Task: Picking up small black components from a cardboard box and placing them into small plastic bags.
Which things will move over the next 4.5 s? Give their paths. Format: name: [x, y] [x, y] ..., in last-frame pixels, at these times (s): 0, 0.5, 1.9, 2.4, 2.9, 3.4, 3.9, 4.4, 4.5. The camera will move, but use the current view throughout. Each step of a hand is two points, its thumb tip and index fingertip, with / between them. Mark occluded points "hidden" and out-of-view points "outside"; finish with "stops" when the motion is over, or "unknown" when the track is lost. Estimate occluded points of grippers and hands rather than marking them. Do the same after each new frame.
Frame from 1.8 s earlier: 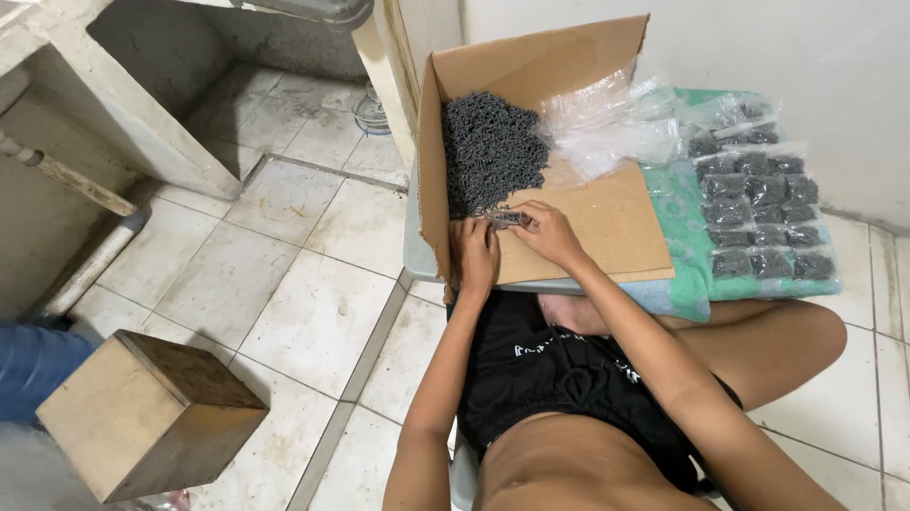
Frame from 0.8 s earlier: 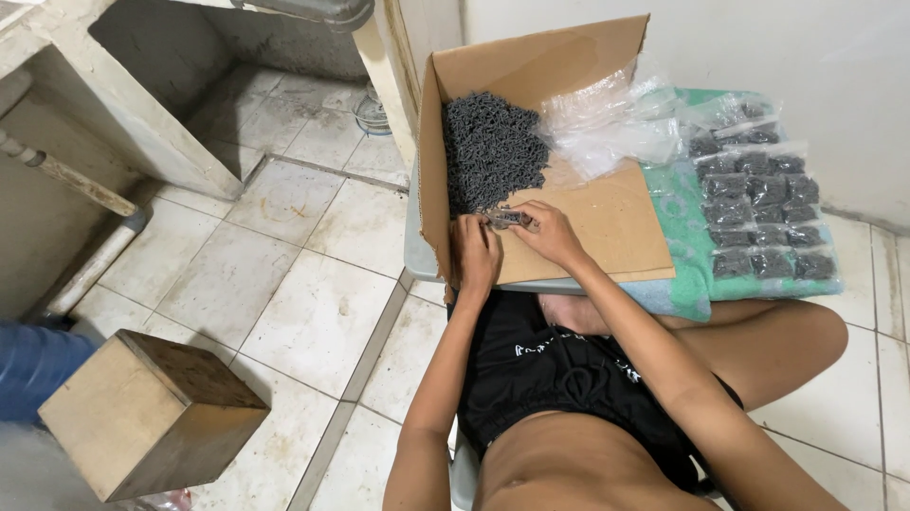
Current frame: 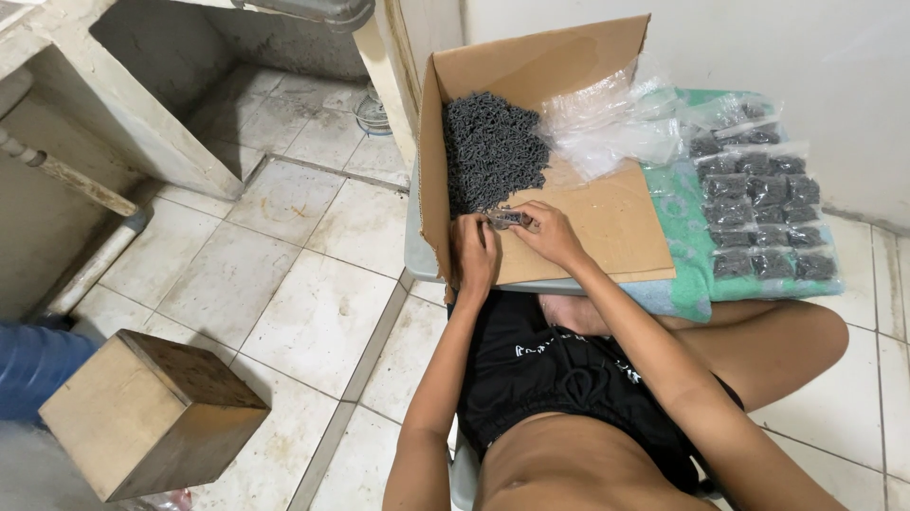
left hand: [482, 226]/[485, 223] [478, 221]/[480, 218] [502, 224]/[504, 220] stops

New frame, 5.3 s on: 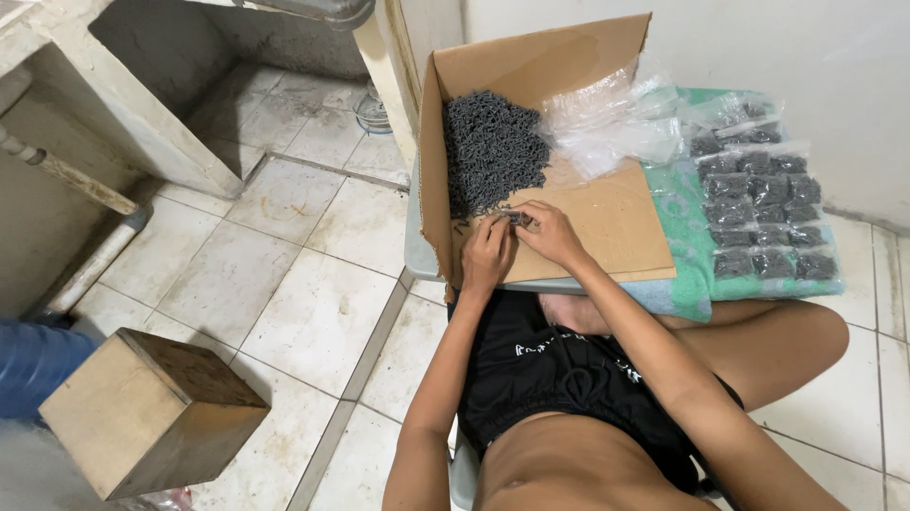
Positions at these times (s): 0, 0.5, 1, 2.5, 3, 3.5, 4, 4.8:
left hand: [508, 227]/[509, 219] [506, 227]/[506, 217] [485, 226]/[489, 205] [488, 232]/[493, 216] [484, 237]/[492, 216] [483, 236]/[490, 215] stops

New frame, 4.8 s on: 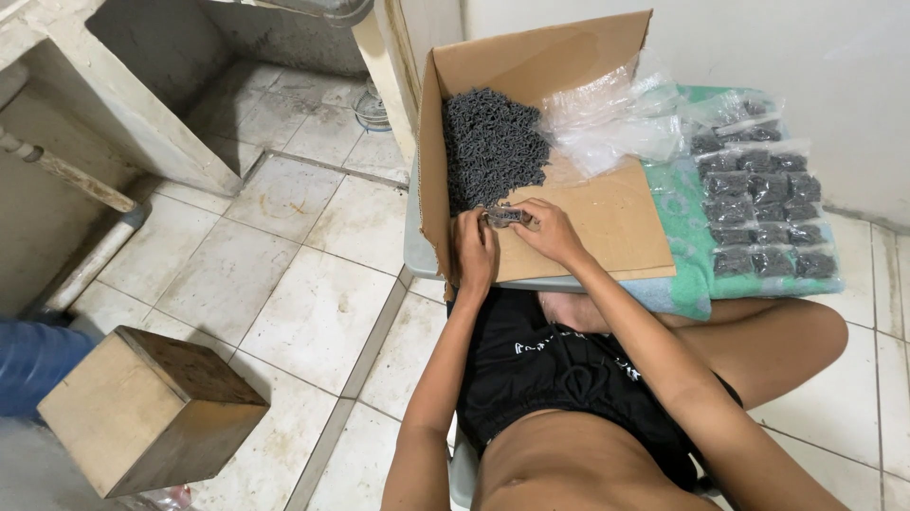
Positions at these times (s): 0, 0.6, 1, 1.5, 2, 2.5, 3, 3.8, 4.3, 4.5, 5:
left hand: [483, 227]/[485, 211] [485, 221]/[486, 216] [482, 219]/[486, 213] [498, 223]/[504, 213] [502, 224]/[507, 214] [504, 224]/[507, 215] [509, 225]/[508, 212] [520, 229]/[513, 217] stops

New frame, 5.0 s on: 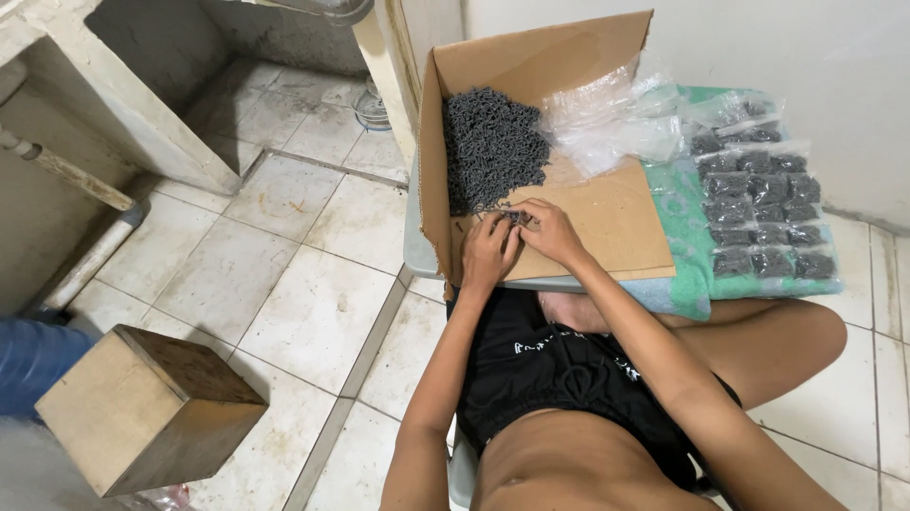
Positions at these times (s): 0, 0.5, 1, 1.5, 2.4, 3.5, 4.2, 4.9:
left hand: [519, 228]/[512, 220] [519, 227]/[512, 216] [511, 228]/[511, 221] [483, 223]/[489, 207] [492, 228]/[491, 216] stops

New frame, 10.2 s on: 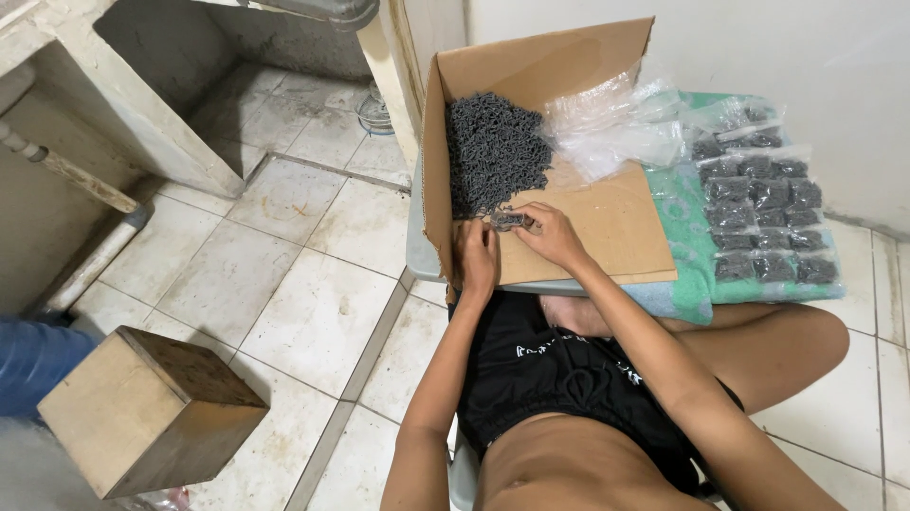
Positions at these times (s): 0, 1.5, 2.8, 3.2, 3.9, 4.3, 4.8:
left hand: [489, 231]/[489, 234] [503, 226]/[507, 221] [508, 229]/[515, 222] stops

